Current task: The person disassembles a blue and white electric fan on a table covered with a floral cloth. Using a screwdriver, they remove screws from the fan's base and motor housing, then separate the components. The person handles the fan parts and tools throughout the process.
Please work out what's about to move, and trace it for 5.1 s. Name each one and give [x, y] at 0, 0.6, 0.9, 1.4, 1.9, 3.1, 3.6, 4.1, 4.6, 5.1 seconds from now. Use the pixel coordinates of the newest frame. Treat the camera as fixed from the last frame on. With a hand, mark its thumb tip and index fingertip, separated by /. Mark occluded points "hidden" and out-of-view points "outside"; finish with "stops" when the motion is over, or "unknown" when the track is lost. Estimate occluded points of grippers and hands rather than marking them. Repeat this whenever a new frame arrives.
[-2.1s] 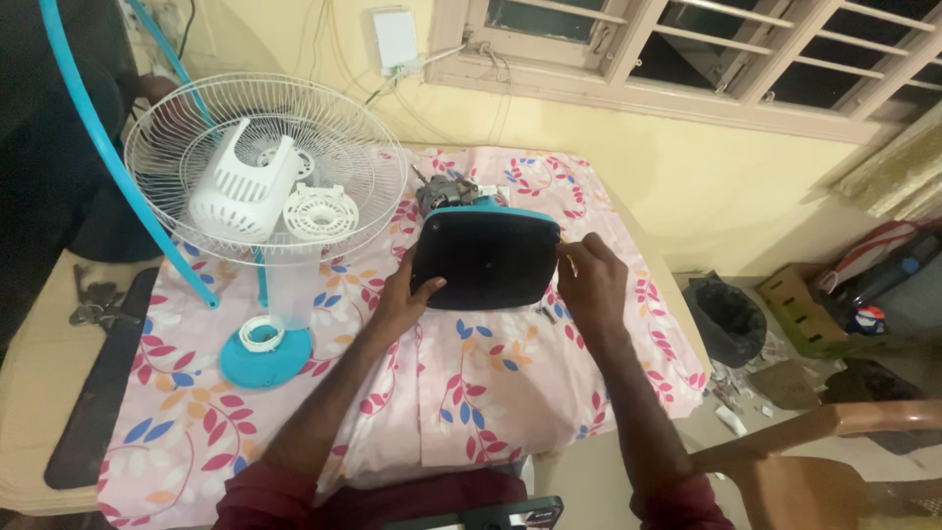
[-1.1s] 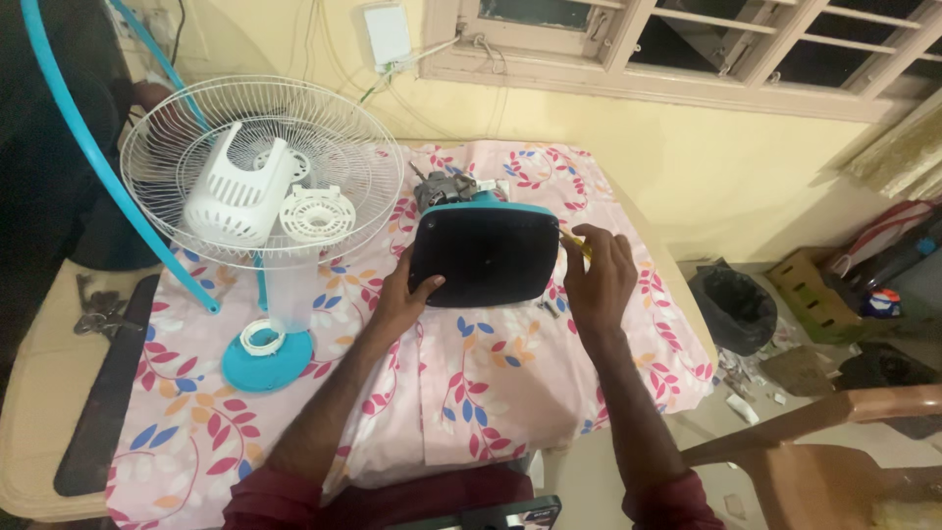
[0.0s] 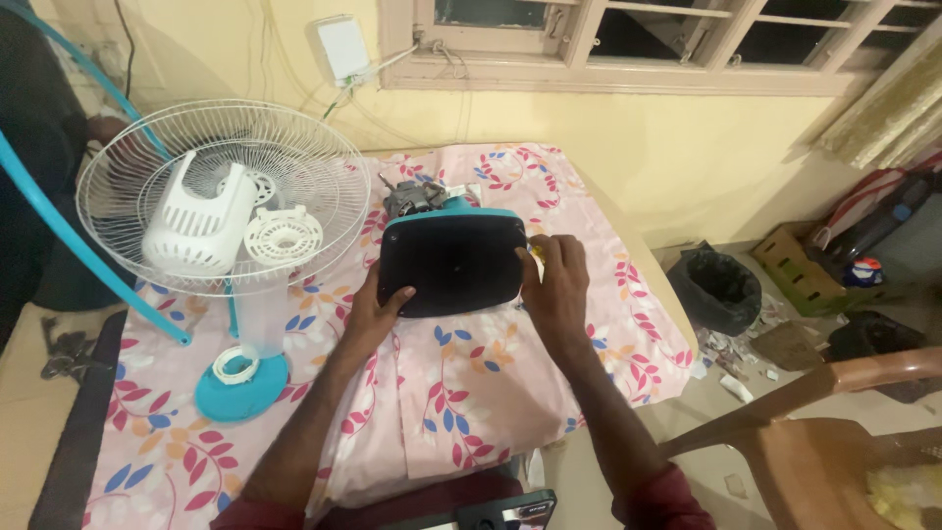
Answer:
fan body with black and blue base: [453, 264] [446, 264] [443, 266] [443, 251] [433, 242] [440, 245] stops
yellow screwdriver: [537, 255] [526, 244] [523, 259] [521, 253] [504, 252] [522, 256] [530, 255] stops
left hand: [412, 288]/[394, 254] [408, 289]/[395, 257] [404, 286]/[389, 253] [399, 269]/[377, 230] [392, 261]/[376, 228] [390, 276]/[376, 236] stops
right hand: [524, 251]/[534, 243] [524, 254]/[523, 242] [520, 258]/[520, 249] [514, 260]/[516, 248] [499, 255]/[503, 241] [513, 252]/[523, 246] [523, 260]/[539, 255] stops

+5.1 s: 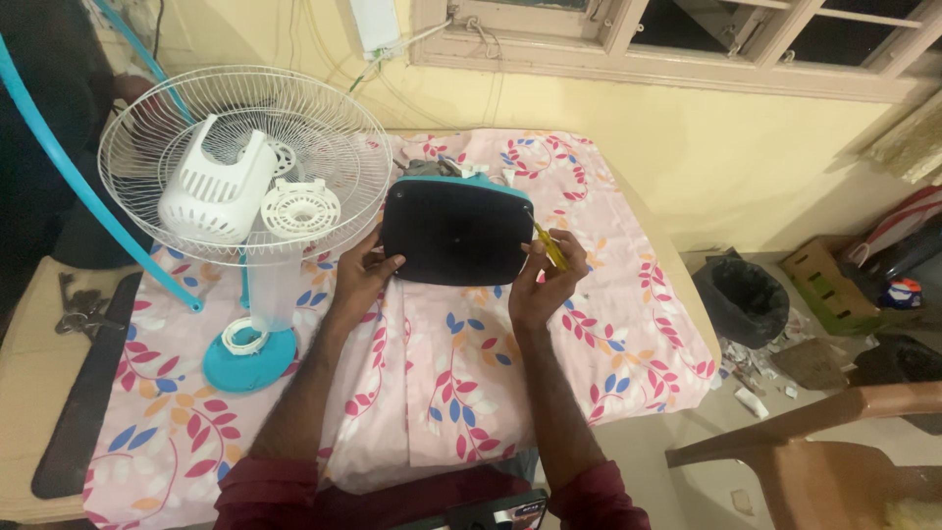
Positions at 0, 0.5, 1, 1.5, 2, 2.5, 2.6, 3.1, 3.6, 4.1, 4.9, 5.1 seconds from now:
yellow screwdriver: [549, 243] [551, 242] [550, 245] [549, 242] [551, 244] [457, 246] [441, 247] [437, 242] [436, 242] [426, 233] [420, 228] [416, 225]
left hand: [402, 260]/[389, 217] [404, 261]/[391, 218] [406, 261]/[393, 219] [406, 262]/[393, 218] [408, 263]/[395, 219] [409, 256]/[395, 219] [413, 259]/[397, 221] [421, 260]/[406, 231] stops
right hand: [539, 243]/[562, 241] [543, 240]/[561, 237] [542, 243]/[556, 235] [544, 243]/[554, 235] [546, 249]/[563, 239] [460, 256]/[475, 245] [438, 254]/[457, 245] [433, 249]/[456, 248] [428, 248]/[455, 247] [424, 240]/[434, 226] [408, 238]/[423, 222] [413, 224]/[426, 237]

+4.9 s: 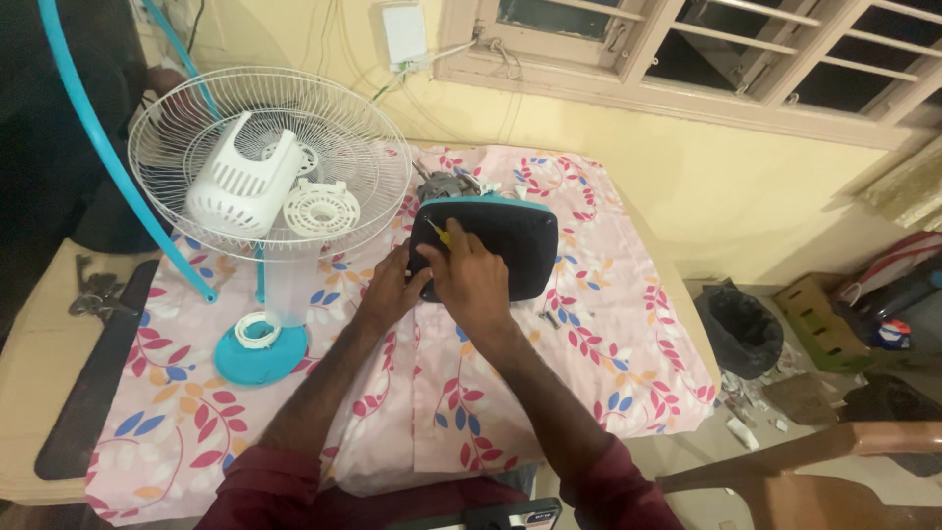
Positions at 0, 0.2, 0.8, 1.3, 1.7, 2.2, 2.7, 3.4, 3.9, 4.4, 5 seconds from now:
yellow screwdriver: [445, 237] [440, 234] [434, 236] [435, 234] [439, 243] [443, 238] [432, 231] [439, 224] [464, 257] [452, 251] [452, 253]
right hand: [432, 246]/[447, 232] [437, 233]/[449, 246] [425, 253]/[433, 228] [434, 246]/[434, 242] [429, 250]/[442, 238] [433, 238]/[449, 237] [429, 241]/[428, 226] [443, 233]/[447, 228] [460, 262]/[468, 248] [448, 255]/[460, 258] [444, 251]/[456, 252]

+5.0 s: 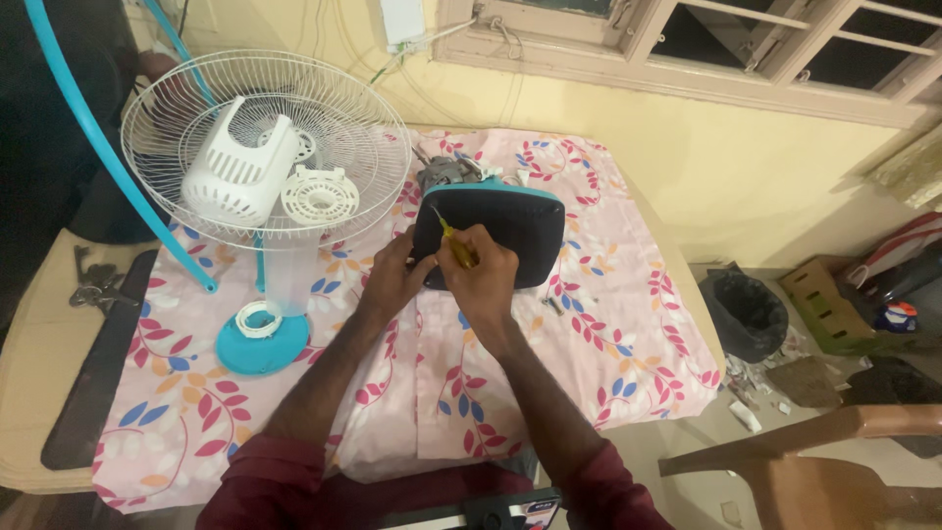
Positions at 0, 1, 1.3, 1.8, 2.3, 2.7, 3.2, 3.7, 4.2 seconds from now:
yellow screwdriver: [453, 241] [444, 220] [443, 222] [448, 229] [451, 229] [446, 225] stops
right hand: [445, 239]/[457, 240] [442, 224]/[445, 218] [438, 221]/[447, 219] [439, 228]/[446, 218] [438, 221]/[457, 228] [442, 227]/[449, 227] [432, 221]/[444, 209] [442, 219]/[453, 203] [431, 229]/[448, 210]

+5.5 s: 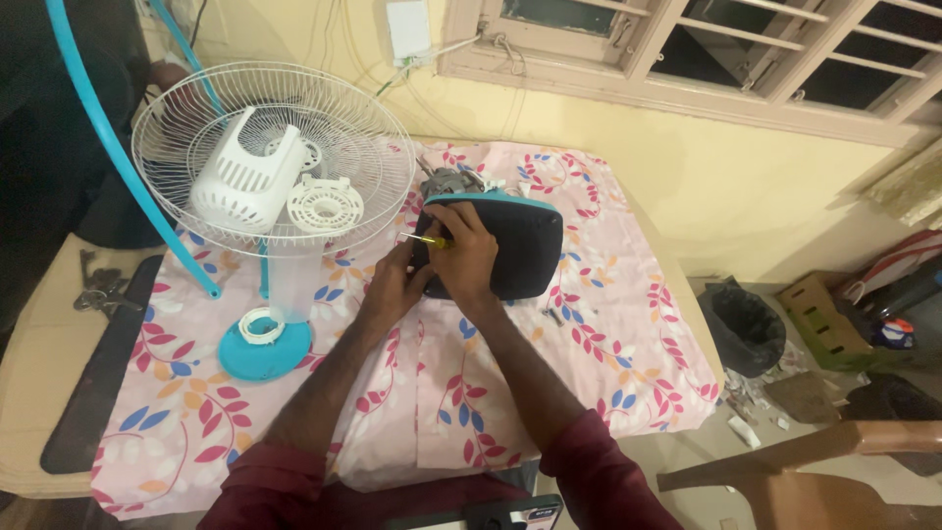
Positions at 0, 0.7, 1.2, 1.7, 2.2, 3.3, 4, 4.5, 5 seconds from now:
yellow screwdriver: [433, 241] [443, 245] [461, 247] [457, 249] [459, 250] [456, 239] [571, 262] [574, 263] [577, 267]
right hand: [434, 222]/[430, 206] [429, 232]/[436, 207] [457, 252]/[466, 235] [455, 254]/[463, 244] [455, 249]/[465, 242] [453, 243]/[459, 218] [565, 260]/[575, 256] [570, 262]/[574, 256] [572, 263]/[578, 258]

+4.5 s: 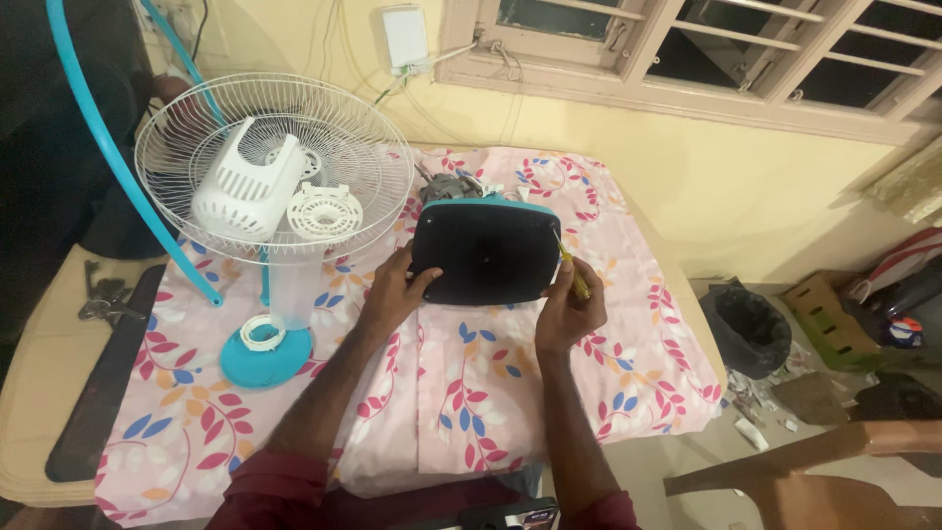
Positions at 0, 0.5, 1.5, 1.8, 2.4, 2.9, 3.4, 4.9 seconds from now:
yellow screwdriver: [571, 266] [575, 270] [576, 262] [576, 254] [583, 259] [577, 255] [589, 250] [570, 255]
right hand: [568, 265]/[571, 259] [570, 266]/[575, 261] [571, 261]/[586, 260] [572, 260]/[582, 248] [587, 259]/[597, 252] [576, 257]/[585, 249] [589, 251]/[618, 239] [568, 258]/[582, 250]

